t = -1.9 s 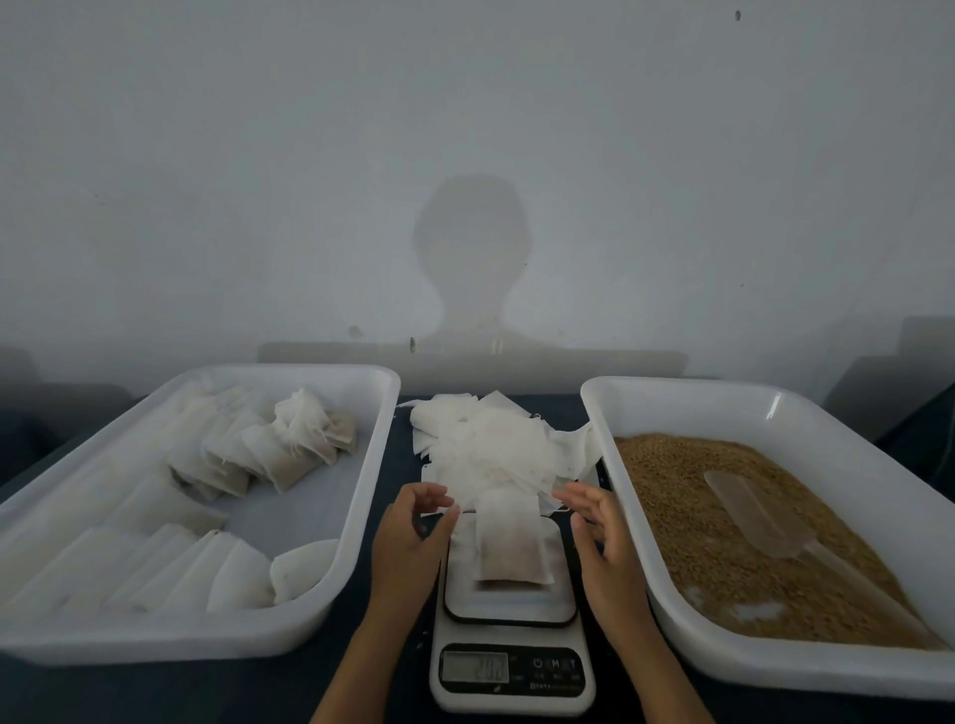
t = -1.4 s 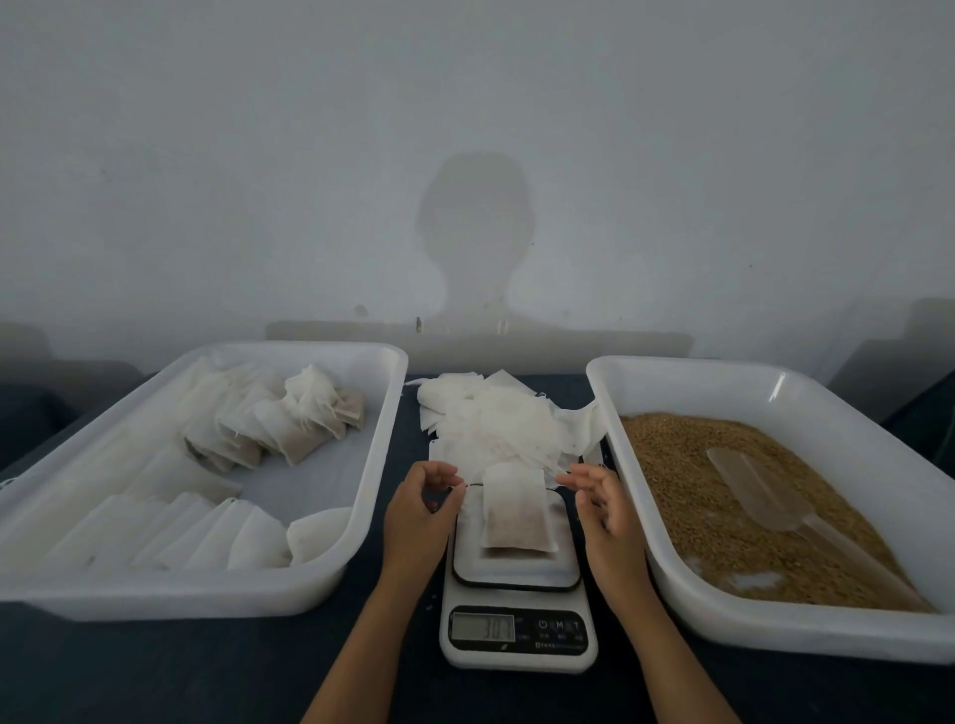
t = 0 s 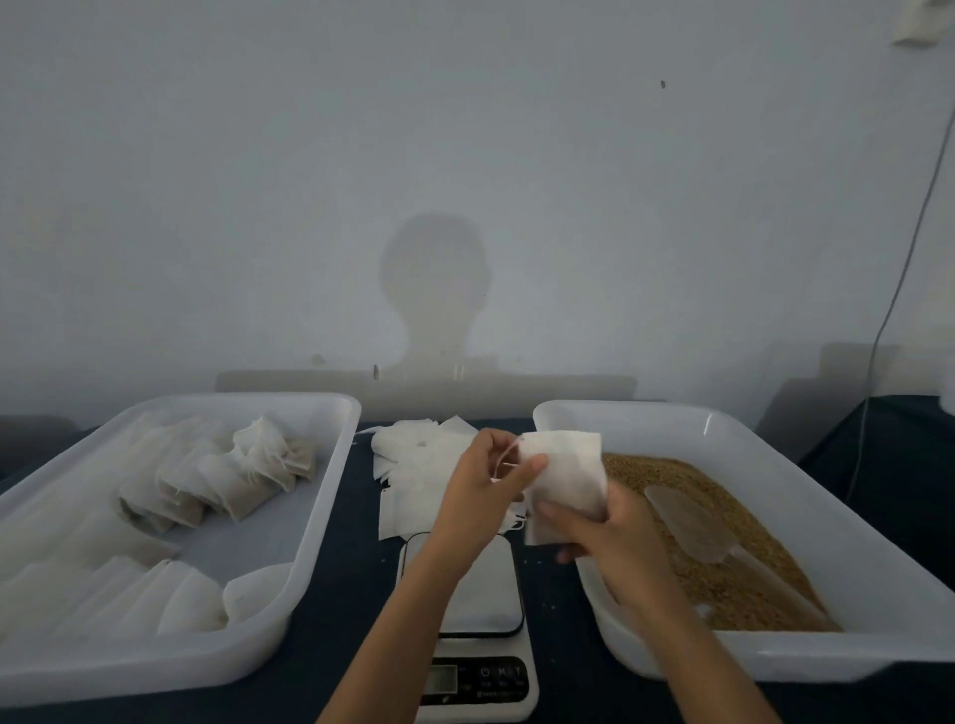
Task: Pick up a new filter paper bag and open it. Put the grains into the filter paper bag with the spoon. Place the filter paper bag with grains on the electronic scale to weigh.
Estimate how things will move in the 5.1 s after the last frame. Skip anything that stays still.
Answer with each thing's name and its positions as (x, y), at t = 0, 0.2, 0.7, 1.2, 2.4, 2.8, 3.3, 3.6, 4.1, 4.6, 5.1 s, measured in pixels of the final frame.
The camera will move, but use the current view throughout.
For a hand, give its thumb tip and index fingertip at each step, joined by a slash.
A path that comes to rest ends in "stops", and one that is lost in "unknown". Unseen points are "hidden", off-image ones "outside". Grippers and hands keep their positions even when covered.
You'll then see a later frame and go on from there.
white filter paper bag: (564, 485) (657, 511) (689, 545) (698, 542) (708, 530) (624, 470) (469, 526) (460, 546) (458, 550) stops
left hand: (539, 457)/(526, 455) (574, 493)/(562, 477) (629, 532)/(643, 505) (648, 516)/(650, 513) (644, 465)/(653, 481) (598, 458)/(601, 461) (444, 506)/(444, 528) (444, 538)/(435, 526) (400, 521)/(385, 497) (399, 524)/(393, 507) (463, 514)/(438, 494)
right hand: (535, 505)/(548, 484) (649, 535)/(659, 500) (706, 578)/(693, 537) (716, 569)/(696, 527) (704, 569)/(700, 524) (616, 482)/(605, 455) (489, 504)/(491, 542) (476, 523)/(479, 541) (498, 507)/(500, 483) (510, 501)/(508, 487) (479, 506)/(490, 493)

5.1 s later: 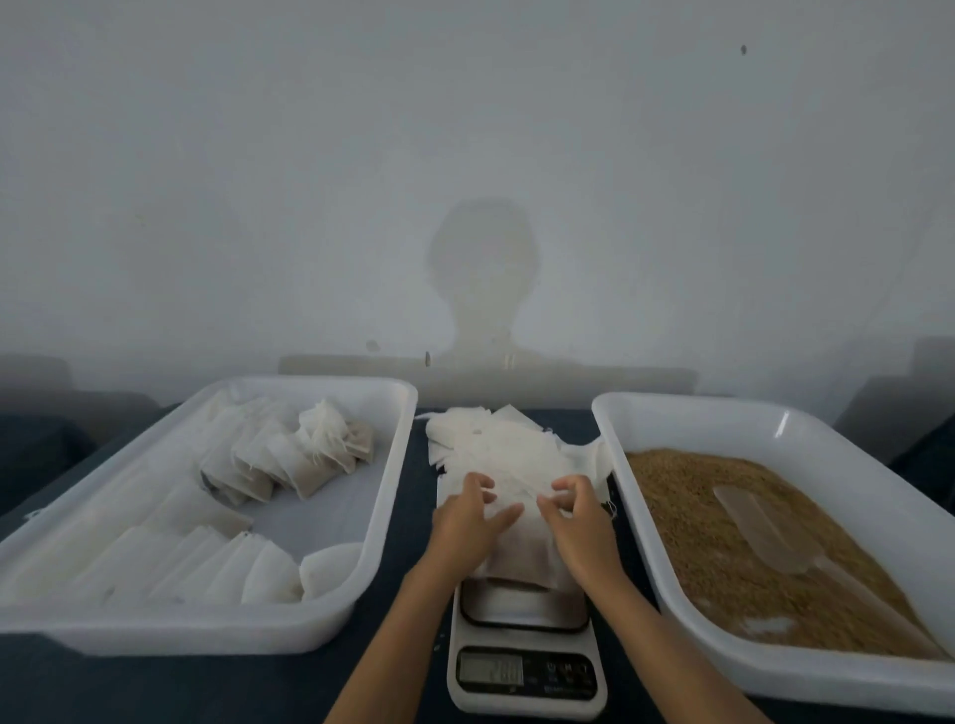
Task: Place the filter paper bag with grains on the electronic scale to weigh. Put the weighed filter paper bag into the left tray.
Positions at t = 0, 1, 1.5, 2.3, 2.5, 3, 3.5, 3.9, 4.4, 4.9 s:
white filter paper bag: (521, 543) (276, 471) (234, 508) (219, 514) (219, 514) (219, 514) (219, 514) (219, 514) (219, 514) hidden
white filter paper bag: hidden hidden hidden hidden hidden hidden (517, 375) (556, 410) (672, 452) (775, 539)
left hand: (522, 504)/(495, 483) (275, 446)/(260, 444) (217, 511)/(204, 484) (380, 426)/(378, 428) (386, 432)/(382, 433) (384, 420)/(384, 417) (520, 421)/(501, 398) (569, 431)/(564, 446) (698, 449)/(690, 471) (751, 517)/(759, 509)
right hand: (538, 497)/(549, 484) (350, 494)/(338, 457) (335, 527)/(320, 503) (488, 458)/(507, 436) (491, 446)/(501, 444) (517, 439)/(521, 449) (528, 356)/(531, 375) (544, 396)/(551, 425) (682, 420)/(668, 451) (776, 495)/(778, 526)

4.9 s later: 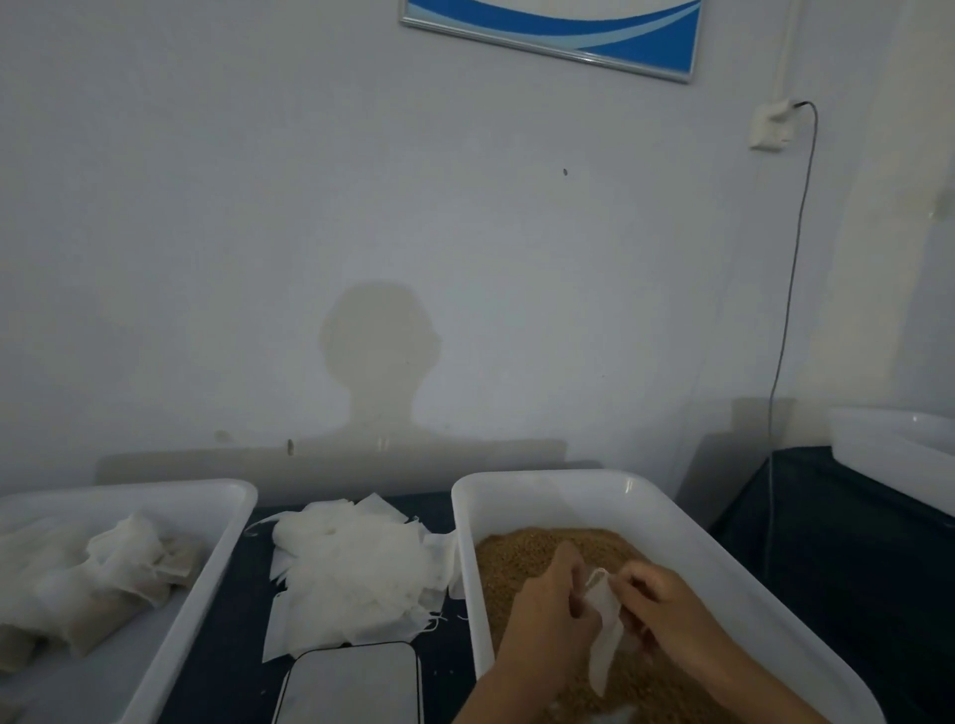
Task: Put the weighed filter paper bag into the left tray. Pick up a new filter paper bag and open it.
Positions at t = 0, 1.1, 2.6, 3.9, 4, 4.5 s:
white filter paper bag: (603, 627) (543, 566) (559, 650) (551, 631) (544, 624) (538, 589)
clear plastic scoop: hidden (672, 597) (648, 627) (646, 567) (661, 617) (584, 673)
left hand: (580, 607)/(582, 599) (518, 566)/(535, 561) (563, 613)/(575, 594) (548, 585)/(554, 566) (541, 575)/(545, 558) (524, 556)/(533, 543)
right hand: (604, 577)/(609, 610) (699, 605)/(710, 595) (699, 649)/(702, 637) (705, 574)/(697, 559) (713, 611)/(706, 596) (628, 677)/(610, 656)

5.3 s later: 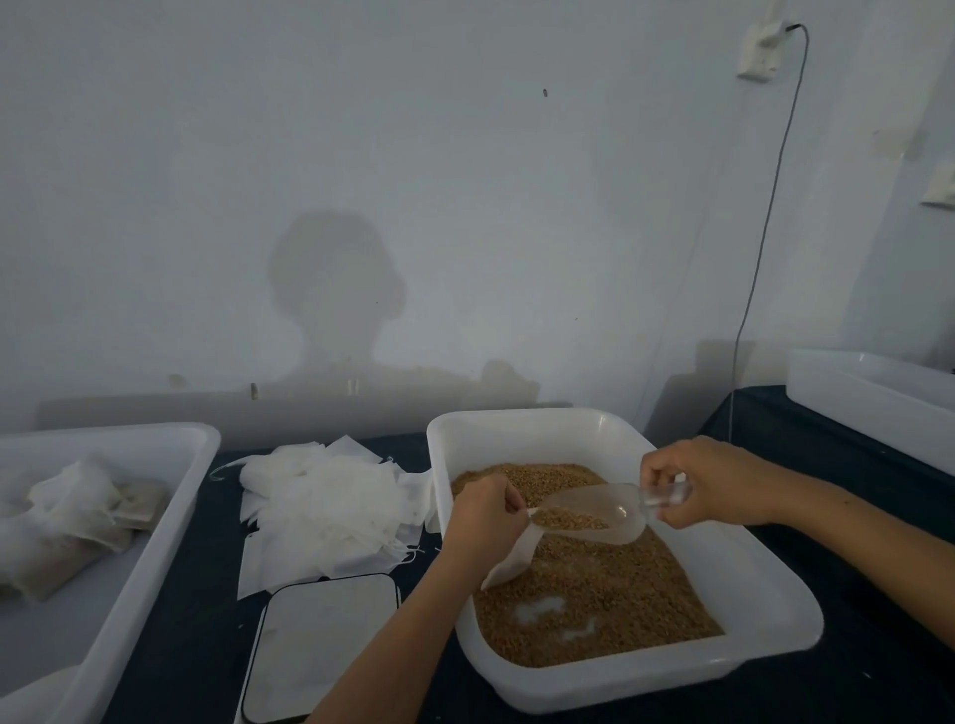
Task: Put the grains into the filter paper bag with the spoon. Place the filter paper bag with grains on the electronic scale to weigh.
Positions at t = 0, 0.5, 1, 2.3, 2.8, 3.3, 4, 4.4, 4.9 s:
white filter paper bag: (515, 555) (514, 553) (516, 548) (390, 502) (332, 596) (330, 611) (330, 611) (339, 611) (292, 546)
clear plastic scoop: (604, 511) (597, 505) (605, 514) (577, 543) stops
left hand: (517, 502)/(519, 508) (516, 504)/(519, 511) (510, 494)/(514, 503) (363, 487)/(380, 482) (323, 581)/(314, 601) (285, 587)/(270, 560) (268, 589)/(257, 569) (317, 581)/(299, 560) (290, 524)/(263, 533)
right hand: (657, 521)/(651, 511) (647, 507)/(635, 493) (654, 523)/(659, 517) (406, 470)/(410, 505) (346, 568)/(350, 597) (385, 574)/(381, 541) (400, 571)/(384, 551) (357, 566)/(359, 542) (297, 519)/(288, 505)

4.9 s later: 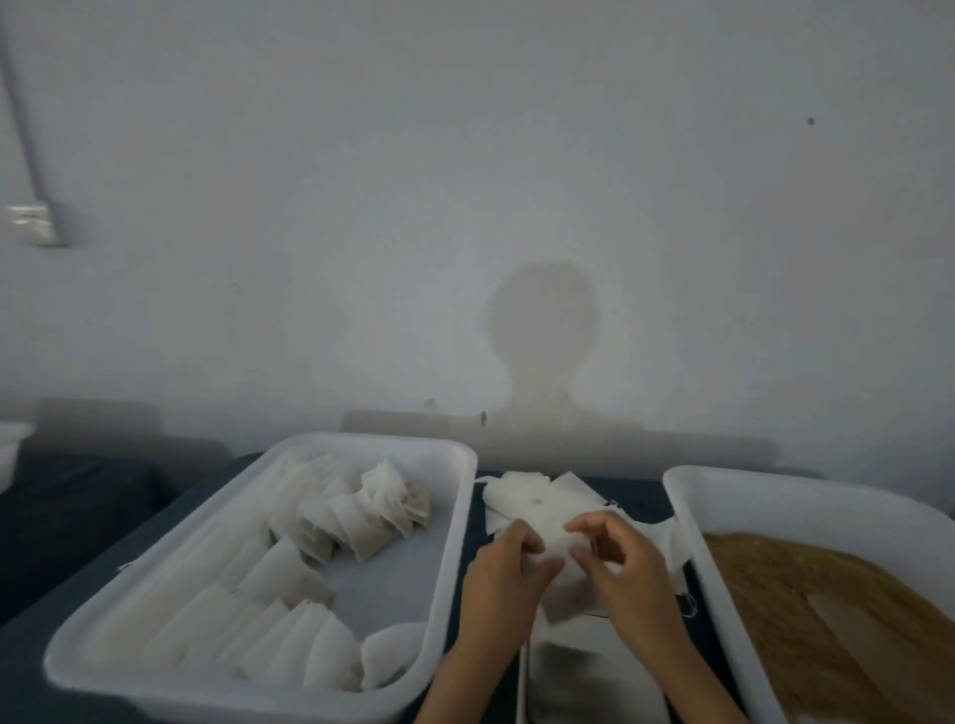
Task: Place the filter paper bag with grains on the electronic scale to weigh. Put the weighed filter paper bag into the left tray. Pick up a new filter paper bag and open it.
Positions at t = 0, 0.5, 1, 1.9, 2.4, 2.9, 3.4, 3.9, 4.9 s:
white filter paper bag: (566, 573) (366, 540) (297, 574) (292, 581) (292, 581) (292, 581) hidden hidden hidden
white filter paper bag: hidden hidden hidden hidden (600, 480) (749, 538) (914, 623) (908, 648) (895, 655)
left hand: (559, 551)/(541, 554) (359, 507)/(343, 513) (281, 573)/(277, 558) (419, 494)/(411, 498) (493, 499)/(489, 500) (714, 504)/(698, 504) (841, 583)/(830, 575) (928, 649)/(894, 655) (906, 643)/(894, 660)
right hand: (565, 548)/(562, 534) (383, 495)/(370, 486) (315, 603)/(316, 597) (598, 550)/(601, 532) (590, 479)/(605, 492) (765, 493)/(728, 490) (915, 581)/(887, 574) (892, 588)/(860, 631) (885, 597)/(866, 639)

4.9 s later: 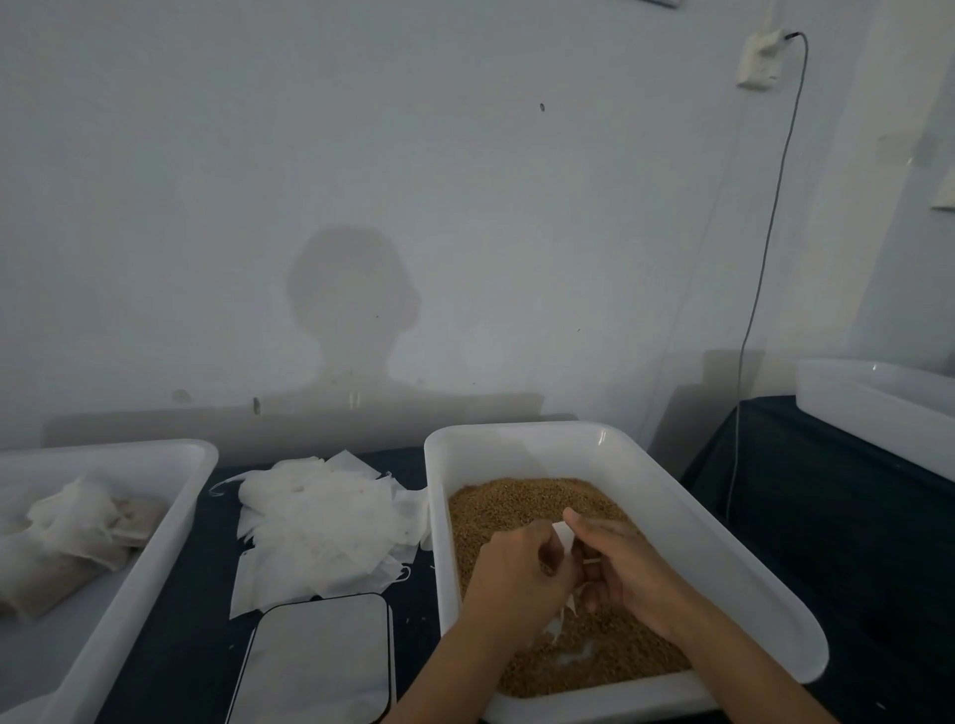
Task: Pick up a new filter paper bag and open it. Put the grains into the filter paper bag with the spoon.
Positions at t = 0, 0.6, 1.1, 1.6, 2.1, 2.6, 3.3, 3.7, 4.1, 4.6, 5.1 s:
white filter paper bag: (564, 560) (564, 566) (555, 542) (508, 539) (520, 548) (514, 562) (518, 593) (515, 586) (514, 587) (519, 550) (520, 560)
clear plastic scoop: (583, 558) (583, 558) (583, 558) (594, 563) (550, 541) (611, 525) (603, 534) (604, 534) (605, 536) (624, 520) (586, 547)
left hand: (570, 548)/(562, 564) (551, 547)/(548, 565) (519, 529)/(528, 548) (492, 536)/(498, 516) (501, 548)/(511, 526) (505, 519)/(497, 520) (519, 521)/(515, 531) (512, 523)/(514, 534) (510, 522)/(507, 531) (493, 497)/(496, 506) (496, 497)/(494, 512)
right hand: (559, 515)/(550, 551) (562, 550)/(559, 567) (599, 543)/(599, 554) (628, 559)/(635, 549) (542, 541)/(557, 534) (654, 543)/(660, 539) (644, 535)/(644, 517) (642, 530)/(641, 506) (652, 544)/(656, 527) (653, 552)/(664, 544) (616, 568)/(613, 555)

